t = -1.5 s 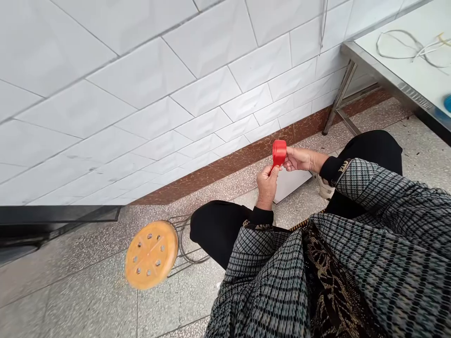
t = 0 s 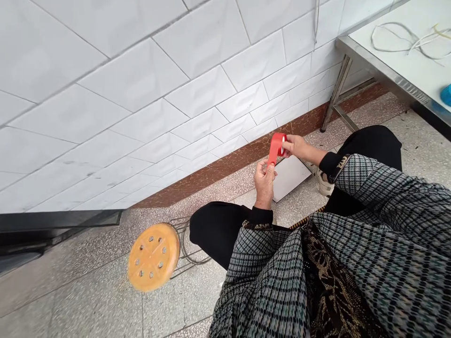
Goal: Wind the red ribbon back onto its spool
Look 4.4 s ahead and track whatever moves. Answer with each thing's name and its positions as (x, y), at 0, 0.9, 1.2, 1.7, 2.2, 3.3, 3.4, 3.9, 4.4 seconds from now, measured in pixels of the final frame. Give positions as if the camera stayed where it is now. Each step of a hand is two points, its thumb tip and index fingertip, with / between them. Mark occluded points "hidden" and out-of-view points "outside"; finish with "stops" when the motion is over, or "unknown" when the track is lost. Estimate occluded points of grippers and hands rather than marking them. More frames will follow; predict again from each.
spool of red ribbon: (279, 145) (278, 153) (277, 158) (279, 146) (276, 150) (274, 157) (274, 157) (277, 147) (276, 150)
left hand: (273, 163)/(271, 162) (279, 166)/(273, 159) (282, 168)/(274, 157) (272, 162)/(271, 162) (276, 161)/(280, 168) unknown
right hand: (279, 148)/(280, 148) (271, 154)/(277, 160) (270, 161)/(277, 165) (282, 149)/(284, 145) (276, 155)/(276, 158) (275, 162)/(275, 158) (277, 160)/(278, 155) (279, 151)/(280, 152) (279, 152)/(281, 153)

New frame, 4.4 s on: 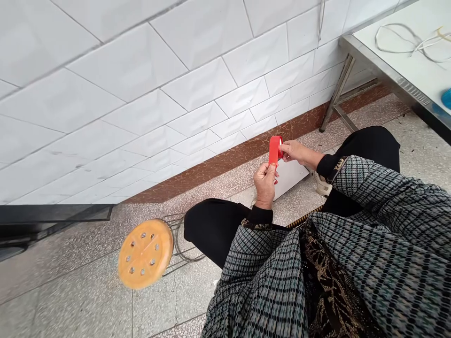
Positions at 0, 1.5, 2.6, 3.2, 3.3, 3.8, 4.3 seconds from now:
spool of red ribbon: (276, 147) (274, 155) (277, 154) (278, 152) (278, 152) (278, 156) (277, 157)
left hand: (274, 162)/(277, 168) (280, 165)/(272, 157) (271, 163)/(272, 167) (282, 163)/(277, 167) (281, 164)/(274, 162) stops
right hand: (278, 150)/(280, 151) (271, 159)/(269, 156) (280, 156)/(281, 156) (273, 151)/(277, 156) (272, 151)/(277, 157) (271, 158)/(274, 161) (274, 163)/(272, 160)

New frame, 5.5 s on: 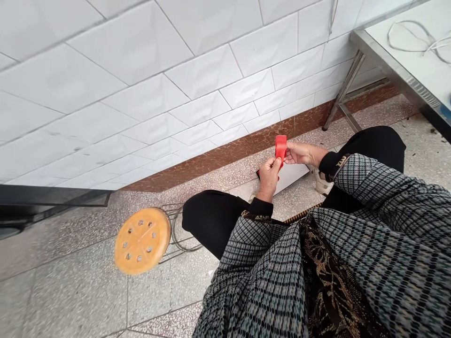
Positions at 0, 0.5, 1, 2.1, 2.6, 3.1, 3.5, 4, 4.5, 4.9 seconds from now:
left hand: (283, 155)/(281, 165) (282, 157)/(276, 155) (282, 159)/(276, 151) (283, 158)/(280, 164) (285, 163)/(279, 153) (281, 159)/(276, 154) (280, 156)/(280, 162) (280, 161)/(276, 155) stops

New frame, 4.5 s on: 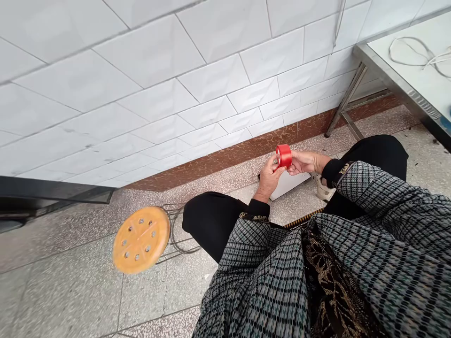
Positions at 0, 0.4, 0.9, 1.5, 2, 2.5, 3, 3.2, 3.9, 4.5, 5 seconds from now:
spool of red ribbon: (283, 156) (282, 156) (287, 145) (278, 138) (264, 124) (268, 120) (266, 120) (267, 119) (269, 122) (264, 127) (271, 113)
left hand: (286, 167)/(282, 156) (285, 165)/(280, 156) (283, 162)/(284, 166) (278, 152)/(274, 138) (265, 130)/(264, 125) (249, 117)/(251, 131) (264, 127)/(265, 136) (266, 129)/(265, 135) (267, 135)/(263, 125) (265, 133)/(264, 130) (265, 127)/(267, 136)
right hand: (278, 156)/(280, 161) (281, 158)/(280, 155) (284, 146)/(283, 151) (272, 136)/(272, 147) (266, 126)/(267, 124) (273, 126)/(272, 126) (266, 126)/(265, 128) (265, 125)/(267, 126) (263, 126)/(264, 128) (263, 132)/(266, 127) (269, 118)/(269, 121)

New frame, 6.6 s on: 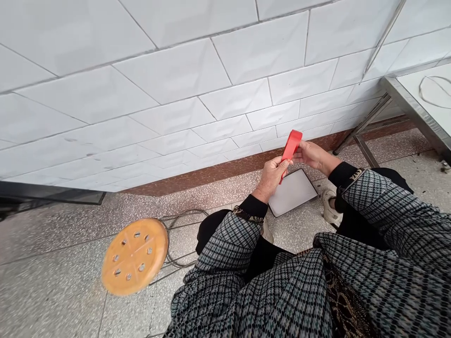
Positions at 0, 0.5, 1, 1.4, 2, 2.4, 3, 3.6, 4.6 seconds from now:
spool of red ribbon: (294, 142) (290, 149) (290, 149) (287, 150) (295, 138) (292, 142) (291, 149) (290, 150) (295, 139)
left hand: (292, 158)/(291, 164) (290, 161)/(284, 158) (290, 160)/(288, 148) (290, 158)/(285, 151) (287, 152)/(286, 160) (289, 157)/(287, 163) (289, 161)/(287, 148) (291, 164)/(288, 149) (287, 153)/(286, 160)
right hand: (288, 144)/(290, 148) (284, 147)/(284, 154) (284, 147)/(284, 155) (280, 150)/(281, 153) (289, 136)/(293, 138) (284, 142)/(287, 149) (283, 146)/(285, 155) (281, 147)/(283, 155) (289, 142)/(290, 140)

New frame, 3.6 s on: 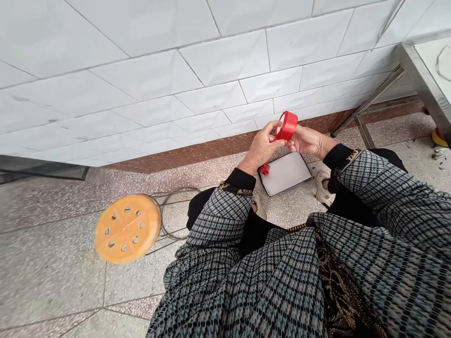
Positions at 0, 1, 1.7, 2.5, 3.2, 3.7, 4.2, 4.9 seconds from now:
spool of red ribbon: (286, 126) (293, 113) (288, 123) (283, 128) (288, 120) (286, 126) (285, 127) (284, 129)
left hand: (287, 141)/(284, 125) (283, 128)/(282, 137) (285, 134)/(282, 123) (287, 139)/(283, 132) (286, 129)/(284, 122) (288, 137)/(285, 126) (289, 138)/(284, 129) (288, 140)/(283, 132)
right hand: (277, 122)/(279, 132) (286, 117)/(287, 115) (279, 124)/(282, 129) (279, 134)/(280, 127) (282, 121)/(287, 120) (280, 127)/(279, 130) (280, 128)/(279, 131) (282, 134)/(283, 126)

